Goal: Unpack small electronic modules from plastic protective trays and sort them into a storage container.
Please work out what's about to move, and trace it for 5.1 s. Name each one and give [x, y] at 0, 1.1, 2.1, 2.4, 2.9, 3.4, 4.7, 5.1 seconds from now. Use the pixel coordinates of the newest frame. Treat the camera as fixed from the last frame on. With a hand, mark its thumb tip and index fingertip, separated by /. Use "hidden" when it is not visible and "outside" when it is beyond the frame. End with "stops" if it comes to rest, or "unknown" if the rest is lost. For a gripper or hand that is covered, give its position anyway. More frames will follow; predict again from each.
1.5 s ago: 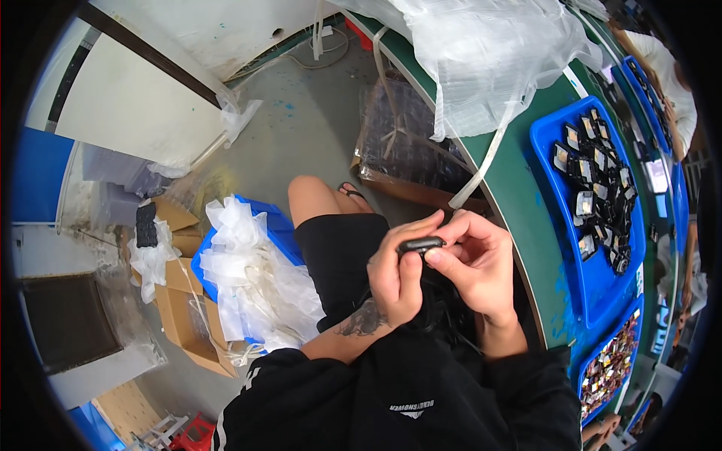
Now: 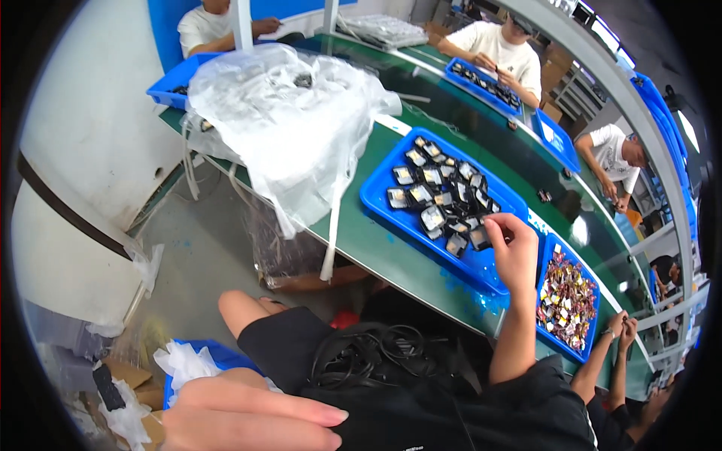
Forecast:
black electronic module: hidden [221, 136] [341, 115] hidden hidden hidden hidden hidden
white foam sheet: [296, 124] [267, 91] [352, 42] [512, 53] [322, 216] [244, 399] hidden hidden
handful of black modules: hidden hidden [328, 91] [328, 91] [328, 91] hidden [316, 92] [446, 184]
handful of black modules: hidden hidden [253, 97] [253, 97] [253, 97] hidden hidden [276, 93]
left hand: outside [228, 140]/[223, 129] [353, 133]/[326, 90] [430, 193]/[426, 180] [346, 283]/[340, 242] [251, 410]/[245, 411] [288, 129]/[287, 85] [292, 110]/[286, 91]
right hand: [487, 223]/[488, 222] [320, 87]/[316, 81] [420, 84]/[415, 67] [559, 83]/[548, 74] [395, 275]/[364, 264] [320, 101]/[306, 86] [305, 102]/[316, 89] [435, 204]/[445, 184]

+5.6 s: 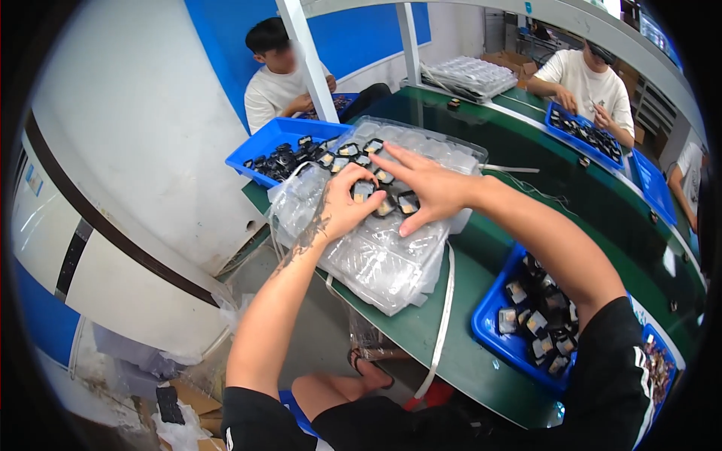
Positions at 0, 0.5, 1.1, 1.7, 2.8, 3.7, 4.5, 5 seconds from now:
handful of black modules: [406, 203] [406, 182] [472, 183] hidden hidden hidden hidden hidden
handful of black modules: [362, 191] [369, 178] [396, 193] [402, 199] [409, 185] [544, 248] hidden hidden
handful of black modules: [347, 151] [347, 151] [347, 151] [347, 151] [399, 136] hidden hidden hidden
left hand: [381, 196]/[372, 185] [387, 179]/[376, 169] [399, 206]/[396, 188] [413, 211]/[404, 186] [428, 187]/[418, 181] [547, 265]/[552, 246] [362, 207]/[355, 188] [541, 313]/[537, 298]
right hand: [403, 235]/[374, 159] [405, 196]/[407, 181] [483, 191]/[485, 185] [502, 232]/[493, 206] [402, 134]/[404, 128] [537, 225]/[508, 200] [378, 159]/[376, 149] [556, 242]/[559, 227]

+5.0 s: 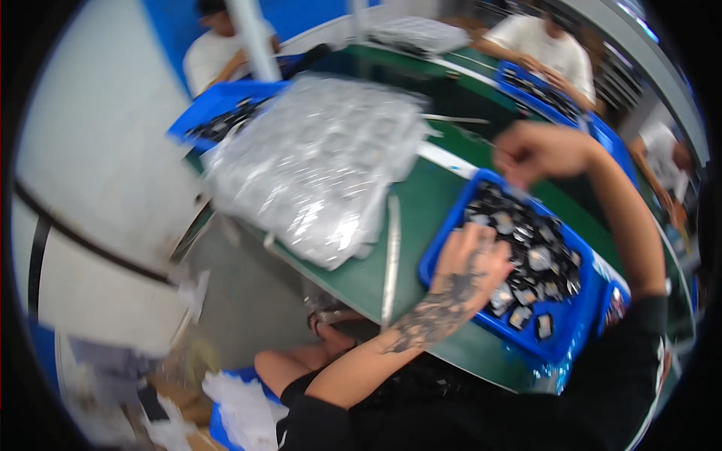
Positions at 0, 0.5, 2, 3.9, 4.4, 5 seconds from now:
clear plastic tray: [316, 163] [313, 161] [354, 83] hidden outside outside
left hand: [503, 268]/[498, 252] [205, 177]/[204, 183] [326, 211]/[297, 199] outside outside [248, 450]/[246, 445]
right hand: [514, 194]/[518, 179] [478, 172]/[479, 186] [468, 47]/[443, 48] [405, 182]/[402, 164] [422, 179]/[415, 163] [417, 228]/[417, 209]

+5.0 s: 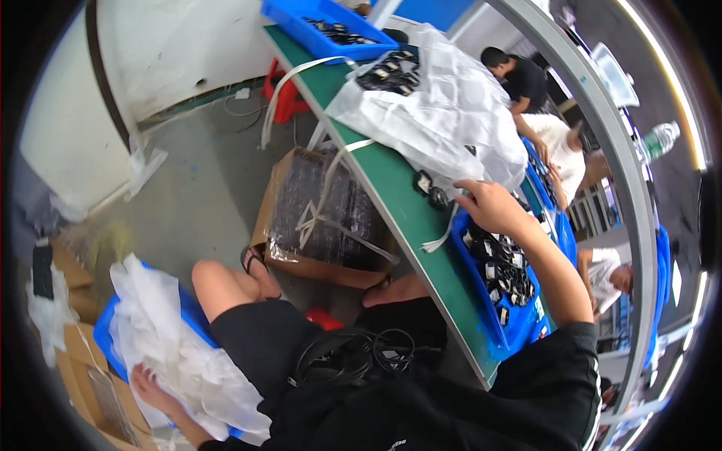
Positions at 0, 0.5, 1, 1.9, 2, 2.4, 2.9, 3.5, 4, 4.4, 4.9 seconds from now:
white foam sheet: [457, 101] [457, 101] [467, 112] [516, 179] stops
black electronic module: [423, 182] [426, 182] [467, 215] hidden hidden hidden hidden hidden hidden hidden hidden
black electronic module: [439, 197] [475, 194] hidden hidden hidden hidden hidden hidden hidden hidden hidden
handful of black modules: hidden hidden hidden [437, 100] [437, 100] [434, 99] [486, 104] [481, 118] [479, 135] [470, 153] [439, 129]
handful of black modules: hidden hidden hidden [401, 97] [401, 94] [411, 91] [414, 86] [418, 82] [442, 104] [433, 109] [391, 65]
left hand: [139, 373]/[137, 365] [425, 208]/[426, 184] [474, 232]/[473, 224] [394, 105]/[400, 84] [389, 105]/[400, 86] [408, 90]/[409, 87] [408, 97]/[408, 86] [420, 94]/[414, 78] [440, 116]/[438, 100] [432, 124]/[436, 109] [397, 69]/[393, 57]
right hand: [460, 199]/[460, 187] [472, 213]/[479, 194] [471, 134]/[468, 120] [442, 123]/[440, 101] [446, 124]/[446, 104] [426, 109]/[426, 93] [474, 113]/[475, 100] [473, 126]/[473, 111] [471, 142]/[471, 129] [463, 163]/[464, 146] [433, 142]/[436, 127]

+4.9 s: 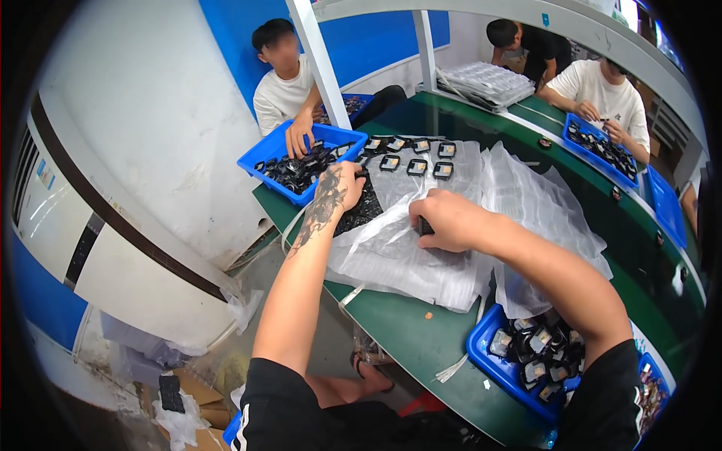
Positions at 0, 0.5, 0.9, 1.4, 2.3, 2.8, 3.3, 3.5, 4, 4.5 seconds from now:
white foam sheet: [544, 220] [544, 220] [544, 220] [544, 220] [544, 220] [544, 220] [544, 220] [544, 220] [544, 220] [559, 229]
handful of black modules: [424, 225] [574, 316] hidden hidden hidden hidden hidden hidden hidden hidden
handful of black modules: [359, 175] [374, 169] [588, 324] hidden hidden hidden hidden hidden hidden hidden
handful of black modules: [443, 169] [443, 169] [443, 169] [450, 166] [423, 139] [421, 138] [450, 161] [591, 268] hidden hidden
handful of black modules: hidden hidden [376, 141] [376, 141] [386, 141] [384, 138] [405, 139] hidden hidden hidden
left hand: [365, 177]/[357, 165] [399, 181]/[402, 163] [583, 351]/[591, 325] [417, 201]/[413, 186] [382, 134]/[382, 127] [386, 132]/[381, 129] [412, 151]/[402, 142] [400, 140]/[393, 135] [379, 100]/[365, 104] [600, 361]/[604, 357]
right hand: [424, 244]/[423, 223] [573, 334]/[573, 310] [621, 300]/[616, 287] [450, 177]/[449, 157] [430, 154]/[417, 136] [424, 156]/[411, 141] [463, 176]/[455, 156] [595, 291]/[578, 263] [596, 276]/[596, 240] [574, 259]/[575, 247]

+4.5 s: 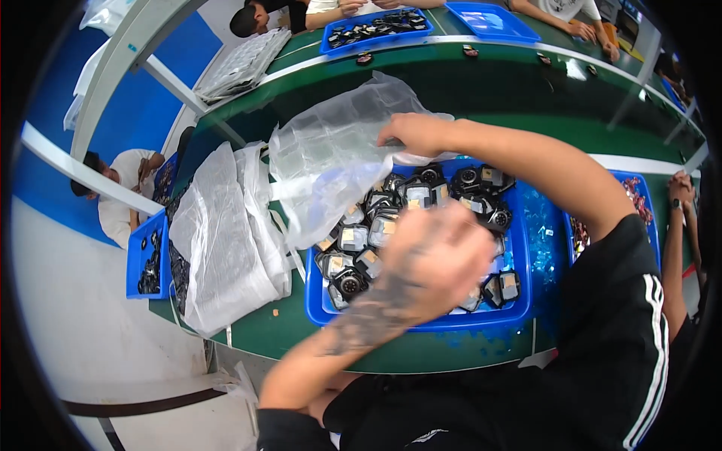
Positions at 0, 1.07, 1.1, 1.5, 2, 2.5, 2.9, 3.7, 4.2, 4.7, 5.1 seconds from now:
white foam sheet: [344, 152] [276, 379] [276, 379] [240, 350] [224, 336] [311, 427] [366, 447] outside outside stops
white foam sheet: [223, 237] [225, 249] [224, 251] [228, 216] [301, 325] [420, 408] [393, 406] outside outside stops
black plastic tray: [190, 266] [190, 266] [190, 266] [187, 290] [205, 318] [316, 385] [302, 395] outside outside outside hidden
left hand: [477, 251]/[473, 248] [262, 412]/[259, 399] [260, 415]/[258, 399] [230, 352]/[192, 358] [301, 315]/[266, 285] [339, 405]/[324, 403] [349, 437]/[334, 444] outside outside outside outside
right hand: [394, 158]/[390, 145] [221, 230]/[218, 217] [218, 224]/[218, 212] [257, 179]/[245, 183] [294, 314]/[292, 323] [299, 354]/[263, 318] [220, 373]/[219, 362] outside outside [267, 443]/[260, 442] [193, 209]/[185, 194]

